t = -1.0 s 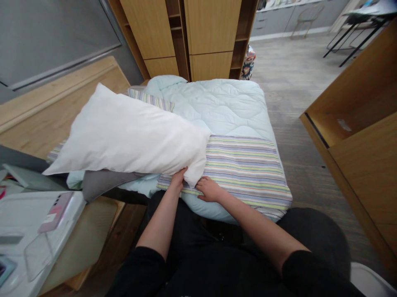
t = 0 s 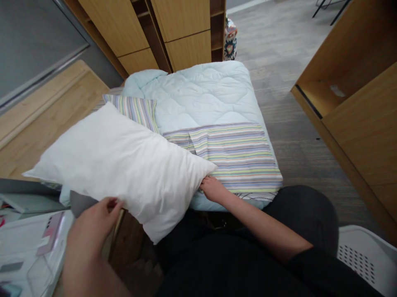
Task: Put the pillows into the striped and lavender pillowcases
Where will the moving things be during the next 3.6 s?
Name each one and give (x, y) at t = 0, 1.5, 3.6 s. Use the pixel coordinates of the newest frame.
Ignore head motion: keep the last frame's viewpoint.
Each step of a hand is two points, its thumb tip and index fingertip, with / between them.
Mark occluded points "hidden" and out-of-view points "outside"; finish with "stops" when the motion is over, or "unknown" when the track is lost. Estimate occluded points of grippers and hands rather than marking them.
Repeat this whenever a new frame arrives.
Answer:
white pillow: (121, 165) (131, 166) (163, 173)
striped pillowcase: (231, 158) (234, 161) (244, 159)
left hand: (127, 201)/(118, 197) (204, 184)/(211, 182) (223, 171)/(223, 171)
right hand: (203, 189)/(200, 189) (217, 216)/(223, 220) (251, 209)/(235, 190)

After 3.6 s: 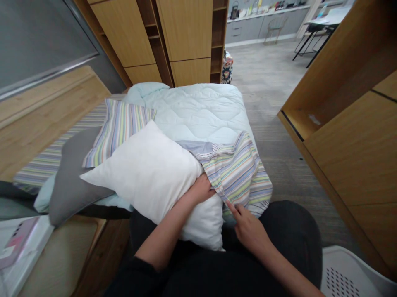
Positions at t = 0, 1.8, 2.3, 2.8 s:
striped pillowcase: (236, 172) (252, 180) (278, 213) (278, 213)
right hand: (241, 222)/(227, 202) (228, 202)/(230, 209) (204, 229)/(210, 232) (242, 223)/(247, 237)

